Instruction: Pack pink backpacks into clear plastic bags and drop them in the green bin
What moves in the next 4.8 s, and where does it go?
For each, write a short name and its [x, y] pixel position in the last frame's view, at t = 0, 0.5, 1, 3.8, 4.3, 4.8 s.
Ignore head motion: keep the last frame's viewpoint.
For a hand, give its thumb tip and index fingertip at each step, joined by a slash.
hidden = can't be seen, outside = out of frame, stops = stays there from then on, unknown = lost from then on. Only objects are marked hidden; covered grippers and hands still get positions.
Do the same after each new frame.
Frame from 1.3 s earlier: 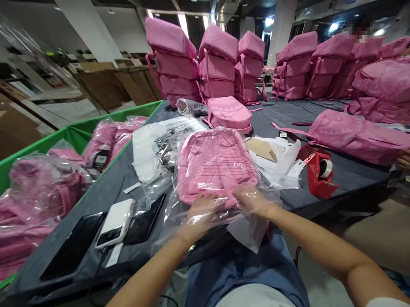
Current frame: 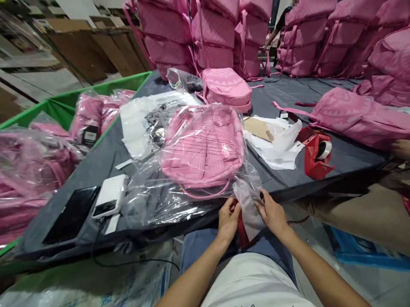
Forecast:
clear plastic bag: [197, 168] [197, 168] [197, 168] [210, 169] [211, 169] [207, 169]
white tissue paper: [249, 209] [249, 195] [251, 224] hidden hidden hidden
left hand: [242, 200]/[239, 205] [240, 209]/[246, 200] [248, 217]/[253, 224] unknown
right hand: [259, 199]/[258, 190] [263, 221]/[249, 203] [269, 236]/[265, 220] [292, 206]/[293, 206] [276, 183]/[277, 190] [278, 180]/[279, 186]

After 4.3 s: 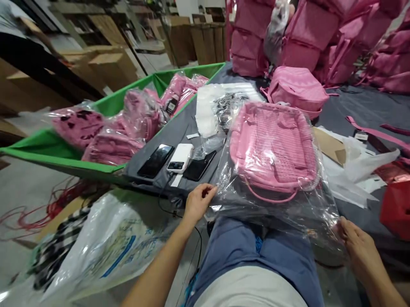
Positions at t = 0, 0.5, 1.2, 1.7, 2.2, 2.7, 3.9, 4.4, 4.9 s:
clear plastic bag: [274, 171] [264, 168] [272, 166] [274, 161] [278, 161] [277, 162] [262, 154] [264, 154] [268, 159]
left hand: [219, 185]/[217, 190] [209, 188]/[204, 187] [214, 205]/[218, 200] [230, 176]/[224, 167] [271, 191]/[267, 189] [270, 192]/[267, 192] [275, 182]/[267, 186] [275, 182]/[265, 187] [273, 177]/[265, 184]
right hand: [339, 215]/[334, 223] [347, 214]/[340, 221] [381, 227]/[361, 223] [362, 201]/[344, 203] [367, 206]/[347, 207] [368, 208]/[346, 207] outside outside [345, 220]/[347, 226]

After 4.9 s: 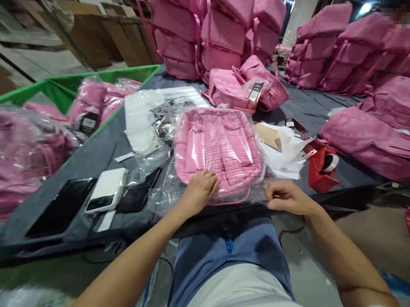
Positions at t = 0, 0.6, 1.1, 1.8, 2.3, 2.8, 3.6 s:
left hand: [221, 179]/[216, 188] [220, 180]/[217, 187] [219, 180]/[217, 187] [188, 181]/[187, 184] [188, 180]/[189, 184] unknown
right hand: [268, 202]/[276, 204] [241, 181]/[248, 178] [253, 164]/[259, 167] [232, 191]/[243, 179] [337, 177]/[341, 184] [336, 172]/[338, 179] [199, 186]/[210, 186]

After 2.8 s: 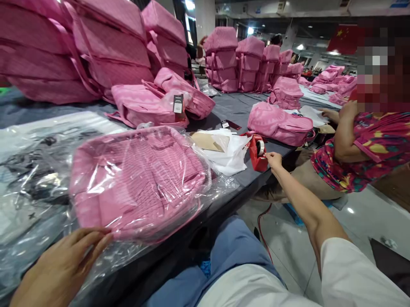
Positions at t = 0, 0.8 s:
pink backpack: [136, 183] [128, 184]
right hand: [264, 151]/[267, 157] [118, 234]/[140, 224]

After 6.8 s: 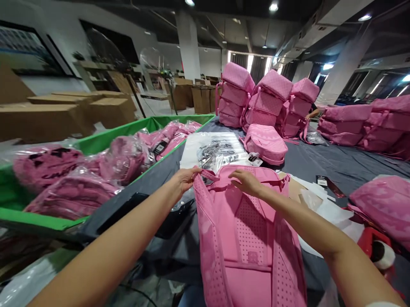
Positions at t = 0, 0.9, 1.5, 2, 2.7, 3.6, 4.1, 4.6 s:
pink backpack: [250, 243] [248, 241] [243, 232] [254, 226] [249, 235] [245, 227] [243, 246] [242, 241]
left hand: [206, 170]/[201, 169] [230, 160]/[226, 166] [266, 175]/[271, 175] [281, 188]/[283, 188] [278, 192]/[279, 186] [233, 173]/[227, 170] [233, 187]/[234, 185] [238, 175]/[238, 173]
right hand: [232, 181]/[227, 179] [240, 286]/[237, 278] [281, 167]/[284, 177] [287, 182]/[290, 182] [297, 159]/[293, 159] [257, 176]/[255, 169] [259, 193]/[256, 187] [253, 180]/[252, 177]

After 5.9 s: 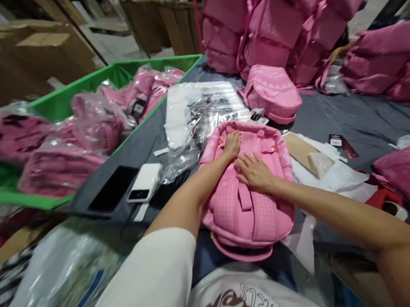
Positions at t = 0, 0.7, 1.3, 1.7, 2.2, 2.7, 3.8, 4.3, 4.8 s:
pink backpack: [249, 186] [243, 192] [239, 202] [242, 187] [241, 189] [237, 204] hidden [231, 198] [231, 198]
clear plastic bag: [199, 132] [199, 132] [199, 132] [199, 132] [199, 132] [199, 132] [199, 132] [194, 122] [191, 131]
left hand: [239, 140]/[242, 135] [228, 247]/[225, 250] [251, 226]/[253, 201] [249, 204]/[249, 196] [238, 194]/[241, 180] [240, 215]/[242, 195] unknown
right hand: [238, 173]/[233, 162] [240, 172]/[229, 166] [234, 179]/[226, 173] [249, 159]/[243, 154] [229, 240]/[228, 236] [232, 249]/[238, 244] [179, 162]/[169, 159] [198, 120]/[197, 125] [179, 116]/[148, 107]

